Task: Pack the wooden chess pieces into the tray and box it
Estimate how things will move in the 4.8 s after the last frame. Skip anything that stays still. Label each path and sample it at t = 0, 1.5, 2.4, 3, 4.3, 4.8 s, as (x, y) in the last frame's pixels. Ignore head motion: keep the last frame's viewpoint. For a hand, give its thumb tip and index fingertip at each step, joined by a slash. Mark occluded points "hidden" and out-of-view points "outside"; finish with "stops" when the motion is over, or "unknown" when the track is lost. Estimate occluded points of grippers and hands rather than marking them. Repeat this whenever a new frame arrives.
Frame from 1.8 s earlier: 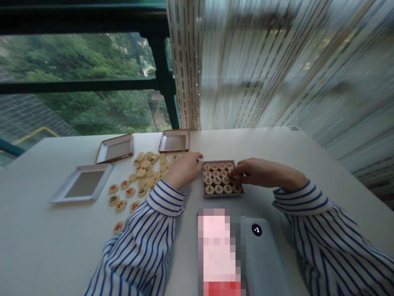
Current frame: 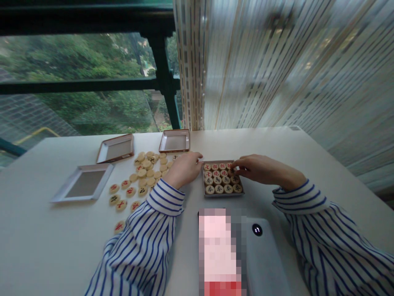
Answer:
left hand: (203, 161)/(202, 158) (199, 186)/(200, 177) (203, 194)/(205, 185) (204, 195)/(207, 185) (201, 195)/(204, 190) (200, 195)/(203, 191)
right hand: (238, 172)/(231, 171) (246, 177)/(239, 170) (243, 180)/(234, 174) (243, 181)/(234, 174) (247, 178)/(241, 175) (249, 176)/(243, 172)

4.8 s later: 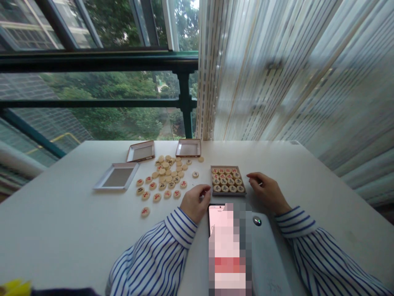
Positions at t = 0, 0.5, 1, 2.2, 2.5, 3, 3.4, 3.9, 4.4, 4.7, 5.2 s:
round wooden chess piece with black character: (163, 186) (163, 186) (163, 186) (163, 186) (163, 186) (162, 185) (162, 185) (162, 183) (161, 179) (162, 179) (166, 177)
left hand: (209, 192)/(212, 189) (206, 203)/(209, 200) (200, 204)/(203, 199) (155, 176)/(156, 172) (157, 181)/(158, 175) (163, 186)/(165, 182) (165, 187)/(166, 182) (165, 185)/(165, 180) (164, 182)/(163, 173) (165, 181)/(164, 172) (168, 180)/(166, 170)
right hand: (251, 179)/(246, 177) (253, 176)/(249, 174) (239, 177)/(236, 173) (186, 163)/(183, 161) (181, 170)/(177, 169) (179, 179)/(176, 179) (180, 179)/(177, 179) (180, 179)/(177, 179) (182, 177)/(177, 176) (183, 173)/(179, 172) (194, 166)/(190, 164)

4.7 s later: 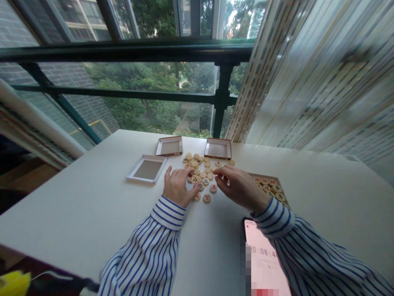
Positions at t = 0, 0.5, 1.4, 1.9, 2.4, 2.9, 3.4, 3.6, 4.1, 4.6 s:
round wooden chess piece with black character: (193, 179) (198, 178) (222, 178) (236, 174) (248, 166) (254, 163) (259, 168) (260, 168) (264, 166) (264, 165)
left hand: (196, 182)/(195, 172) (199, 181)/(198, 171) (221, 181)/(222, 170) (236, 177)/(236, 166) (248, 169)/(249, 156) (253, 166)/(255, 154) (260, 172)/(261, 160) (261, 173)/(262, 160) (264, 172)/(256, 161) (260, 168)/(256, 163)
right hand: (218, 178)/(213, 175) (233, 172)/(227, 168) (260, 169)/(252, 165) (268, 168)/(261, 165) (273, 166)/(266, 164) (275, 165)/(268, 165) (266, 167)/(262, 169) (266, 167)/(262, 169) (268, 165)/(265, 165) (267, 166)/(264, 165)

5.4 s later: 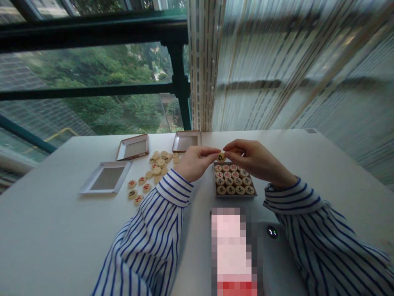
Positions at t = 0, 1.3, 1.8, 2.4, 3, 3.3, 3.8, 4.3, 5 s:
round wooden chess piece with black character: (222, 156) (221, 154) (220, 154) (222, 154) (226, 155) (231, 156) (237, 163) (239, 168) (240, 170)
left hand: (220, 155)/(222, 152) (219, 155)/(221, 151) (219, 153)/(220, 150) (220, 154)/(219, 151) (219, 154)/(219, 150) (217, 156)/(217, 152) (216, 157)/(216, 155) stops
right hand: (225, 155)/(223, 155) (225, 155)/(223, 153) (223, 159)/(220, 153) (224, 161)/(220, 152) (229, 160)/(226, 152) (233, 160)/(231, 155) (236, 166)/(237, 164) (238, 172)/(238, 170) (237, 173)/(238, 173)

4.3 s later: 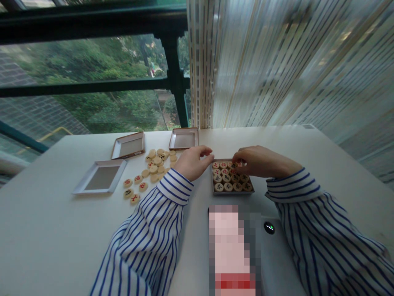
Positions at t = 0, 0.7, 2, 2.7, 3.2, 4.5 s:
left hand: (214, 156)/(212, 153) (214, 157)/(212, 153) (214, 157)/(212, 153) (209, 154)/(208, 151) (190, 139)/(189, 137) (140, 145)/(144, 141)
right hand: (235, 168)/(235, 167) (235, 170)/(235, 169) (238, 169)/(234, 171) (239, 165)/(234, 165) (235, 156)/(234, 159) (234, 141)/(230, 139)

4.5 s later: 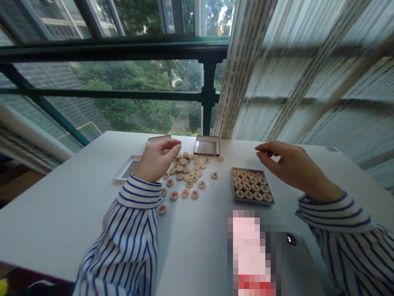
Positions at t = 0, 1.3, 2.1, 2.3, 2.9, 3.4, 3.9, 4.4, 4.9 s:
left hand: (183, 146)/(182, 144) (207, 151)/(208, 151) (203, 152)/(204, 150) (204, 154)/(206, 150) (213, 159)/(213, 153) (217, 158)/(216, 155) (217, 159)/(216, 157) (215, 161)/(216, 158) (210, 165)/(210, 159)
right hand: (261, 153)/(256, 151) (223, 161)/(223, 159) (220, 161)/(222, 161) (218, 159)/(219, 159) (216, 154)/(216, 155) (215, 155)/(215, 156) (216, 155)/(215, 158) (217, 156)/(217, 157) (213, 159)/(213, 160)

